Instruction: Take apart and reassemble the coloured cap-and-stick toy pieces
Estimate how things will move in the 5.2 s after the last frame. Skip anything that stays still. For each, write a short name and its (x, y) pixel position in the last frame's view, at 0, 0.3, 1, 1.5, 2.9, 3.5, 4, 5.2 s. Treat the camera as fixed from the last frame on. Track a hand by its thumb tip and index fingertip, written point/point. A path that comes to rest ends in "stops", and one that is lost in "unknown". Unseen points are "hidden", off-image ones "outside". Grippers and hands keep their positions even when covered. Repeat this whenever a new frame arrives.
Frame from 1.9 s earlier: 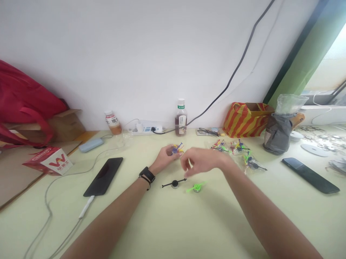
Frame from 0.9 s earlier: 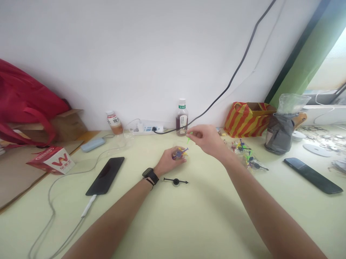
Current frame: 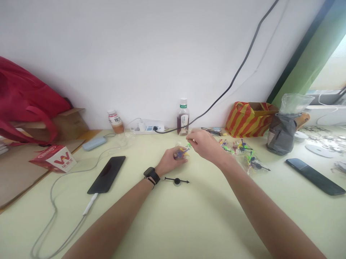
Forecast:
green cap-and-stick piece: (188, 147) (188, 147) (189, 149) (188, 152) (184, 153) stops
black cap-and-stick piece: (177, 181) (177, 181) (177, 181) (177, 181) (191, 131) (188, 142) (182, 145) (176, 152)
right hand: (193, 140)/(191, 146) (193, 139)/(189, 144) (191, 142)/(191, 144) (187, 137)/(189, 142) (193, 131)/(195, 131) (195, 141)/(189, 145) (189, 138)/(186, 139) (182, 143)/(184, 149)

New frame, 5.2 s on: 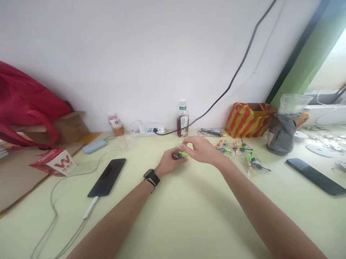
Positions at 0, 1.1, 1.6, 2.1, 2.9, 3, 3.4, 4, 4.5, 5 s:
small clear plastic bag: (180, 153) (181, 154) (182, 154) (180, 154) (189, 148) (189, 152) (180, 150) (180, 149) stops
green cap-and-stick piece: (183, 154) (184, 155) (181, 156) (180, 157) (191, 149) (192, 154) (181, 152) (181, 153) (179, 152) (180, 149)
black cap-and-stick piece: (176, 153) (178, 155) (179, 154) (177, 154) (186, 147) (185, 152) (176, 151) (175, 150) stops
left hand: (189, 160)/(185, 155) (190, 159)/(187, 155) (184, 145)/(186, 143) (185, 145)/(180, 146) (170, 131)/(177, 131) (179, 140)/(181, 135) (178, 141)/(178, 139) (169, 135)/(171, 134) (172, 138)/(171, 136) (168, 136)/(171, 137)
right hand: (183, 145)/(185, 151) (181, 145)/(186, 157) (184, 147)/(191, 152) (195, 152)/(194, 152) (194, 142)/(191, 145) (193, 143)/(191, 145) (189, 139)/(189, 126) (194, 134)/(191, 134) (188, 138)/(187, 134) (190, 137)/(188, 135)

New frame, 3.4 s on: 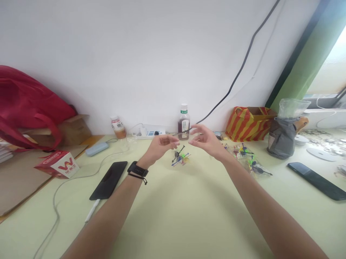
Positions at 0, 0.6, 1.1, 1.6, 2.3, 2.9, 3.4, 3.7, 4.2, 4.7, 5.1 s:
left hand: (180, 144)/(179, 143) (171, 138)/(173, 138) (174, 141)/(173, 140) (170, 140)/(172, 140) (173, 142)/(174, 138) (171, 140)/(172, 140) (176, 141)/(175, 142) (175, 142)/(176, 139) (177, 143)/(177, 139) (175, 141)/(173, 146) (173, 144)/(176, 141)
right hand: (190, 142)/(190, 130) (195, 137)/(192, 137) (189, 141)/(188, 138) (191, 140)/(189, 138) (191, 139)/(191, 138) (191, 140)/(191, 140) (188, 140)/(187, 139) (190, 140)/(188, 137) (187, 143)/(185, 140) (187, 142)/(186, 146) (189, 145)/(187, 142)

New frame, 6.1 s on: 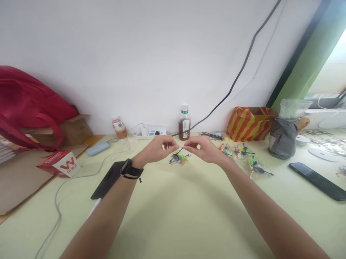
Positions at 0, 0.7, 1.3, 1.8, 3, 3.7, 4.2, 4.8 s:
small clear plastic bag: (180, 156) (178, 167) (180, 167) (205, 159) (229, 168) stops
green cap-and-stick piece: (182, 156) (180, 165) (181, 165) (203, 157) (227, 169) stops
black cap-and-stick piece: (175, 156) (172, 164) (173, 165) (199, 157) hidden hidden hidden hidden
left hand: (180, 147)/(179, 150) (180, 152)/(174, 156) (175, 151)/(165, 156) (173, 150)/(166, 155) (182, 164)/(180, 152) stops
right hand: (185, 148)/(185, 152) (182, 153)/(185, 158) (186, 153)/(189, 157) (204, 148)/(209, 152) (183, 162)/(187, 153) (184, 161)/(187, 152) (183, 162)/(182, 153) (183, 163)/(183, 153)

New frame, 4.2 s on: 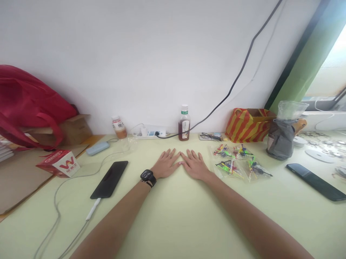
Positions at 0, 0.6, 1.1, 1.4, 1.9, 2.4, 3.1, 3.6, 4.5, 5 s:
right hand: (183, 162)/(182, 153) (182, 163)/(182, 154) (183, 161)/(187, 153) (187, 158)/(195, 150) (194, 155)/(195, 156) (188, 160)/(192, 154) (187, 158)/(197, 149) unknown

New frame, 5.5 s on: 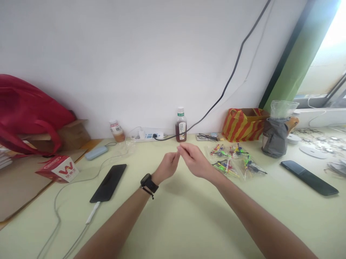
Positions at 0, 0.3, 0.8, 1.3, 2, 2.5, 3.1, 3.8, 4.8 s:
small clear plastic bag: (225, 167) (225, 167) (220, 167) (186, 180) (189, 174) (212, 155) (215, 153) stops
green cap-and-stick piece: (222, 168) (222, 168) (218, 170) (184, 182) (183, 187) (181, 195) stops
black cap-and-stick piece: hidden hidden hidden (182, 175) (180, 179) (187, 174) (184, 174) (192, 187) (193, 186)
blue cap-and-stick piece: hidden hidden hidden (187, 175) (185, 181) (185, 178) (184, 181) (166, 171) (180, 170)
yellow cap-and-stick piece: hidden hidden hidden hidden (191, 182) (197, 188) (195, 191) (193, 193) (198, 190)
red cap-and-stick piece: hidden hidden hidden hidden (192, 179) (200, 177) (180, 171) (158, 165) (161, 172)
white cap-and-stick piece: hidden hidden hidden hidden (187, 177) (192, 176) (191, 179) hidden (204, 180)
left hand: (182, 153)/(176, 164) (177, 173)/(176, 183) (172, 174)/(159, 184) (180, 190)/(179, 172) (181, 191)/(181, 179) (180, 188)/(182, 175) (180, 185)/(185, 183) (164, 164)/(163, 162) (168, 173)/(169, 173)
right hand: (179, 147)/(187, 156) (217, 148)/(217, 157) (222, 165)/(223, 166) (198, 175)/(201, 180) (207, 164)/(202, 165) (231, 145)/(226, 148) (192, 182)/(185, 169) (184, 179)/(183, 181) (181, 167)/(178, 164)

